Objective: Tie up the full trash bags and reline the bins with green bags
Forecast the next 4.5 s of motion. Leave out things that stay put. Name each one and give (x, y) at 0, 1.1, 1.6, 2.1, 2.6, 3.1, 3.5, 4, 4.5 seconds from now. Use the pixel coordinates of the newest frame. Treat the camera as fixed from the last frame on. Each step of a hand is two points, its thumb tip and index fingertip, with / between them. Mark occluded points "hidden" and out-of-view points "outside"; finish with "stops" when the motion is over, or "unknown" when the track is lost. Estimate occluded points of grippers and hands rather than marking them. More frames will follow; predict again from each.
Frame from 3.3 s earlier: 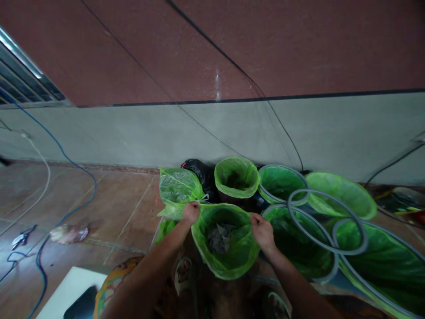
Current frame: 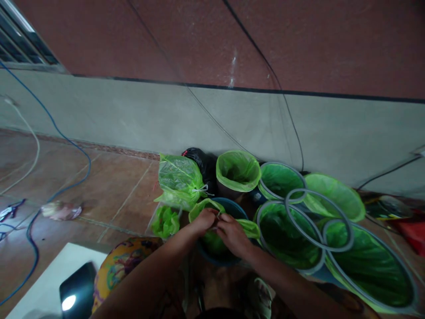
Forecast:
filled green drawstring trash bag: (218, 232) (225, 230) (225, 232) (226, 236) (223, 237) (226, 235) (225, 238) (224, 235) (223, 234)
left hand: (216, 220)/(222, 217) (216, 200)/(222, 208) (219, 207)/(222, 212) unknown
right hand: (217, 229)/(213, 232) (247, 192)/(247, 186) (238, 207)/(230, 199) (223, 212)/(214, 203) (230, 216)/(231, 221) (230, 212)/(219, 209) (225, 221)/(222, 222) (238, 211)/(234, 213) (233, 211)/(230, 214)

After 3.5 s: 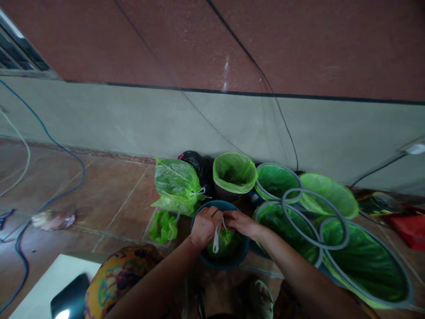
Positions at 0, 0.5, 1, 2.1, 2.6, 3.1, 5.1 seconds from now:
left hand: (223, 219)/(221, 222) (218, 220)/(215, 228) (220, 209)/(218, 221) (223, 218)/(224, 223) (224, 225)/(221, 224) (217, 225)/(221, 223) unknown
right hand: (224, 225)/(220, 225) (237, 213)/(233, 215) (231, 214)/(228, 217) (228, 222)/(220, 224) (225, 223)/(224, 227) (227, 228)/(225, 230) (219, 210)/(213, 205)

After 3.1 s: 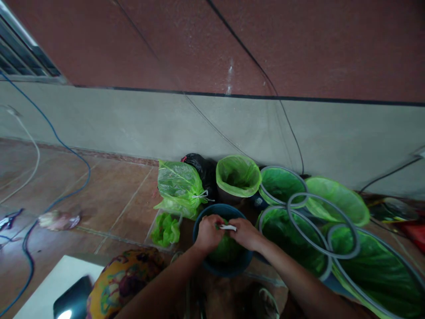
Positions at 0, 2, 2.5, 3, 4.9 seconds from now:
filled green drawstring trash bag: (224, 247) (192, 264) (160, 167) (166, 162) (173, 169)
right hand: (230, 233)/(229, 235) (223, 215)/(216, 209) (182, 186)/(186, 170) unknown

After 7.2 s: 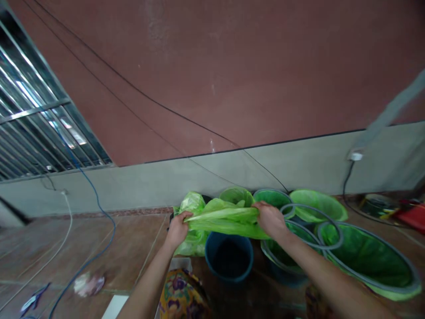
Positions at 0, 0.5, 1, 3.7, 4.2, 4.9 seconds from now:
empty green bin liner: (224, 220) (231, 213) (243, 239) (229, 252) (222, 248) (226, 244)
left hand: (184, 226)/(193, 215) (179, 218)/(180, 209) unknown
right hand: (262, 214)/(252, 209) (288, 210)/(282, 192) (304, 243)/(297, 225) unknown

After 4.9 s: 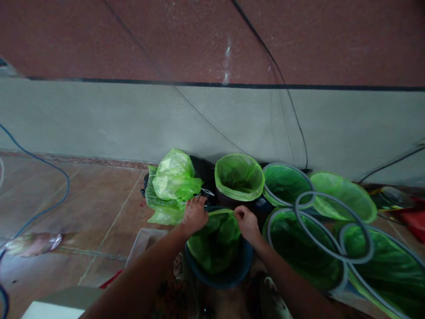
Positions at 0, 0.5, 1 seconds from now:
left hand: (205, 213)/(207, 202) (211, 211)/(213, 216) (211, 214)/(212, 211)
right hand: (237, 213)/(235, 215) (234, 224)/(233, 221) (251, 222)/(252, 225)

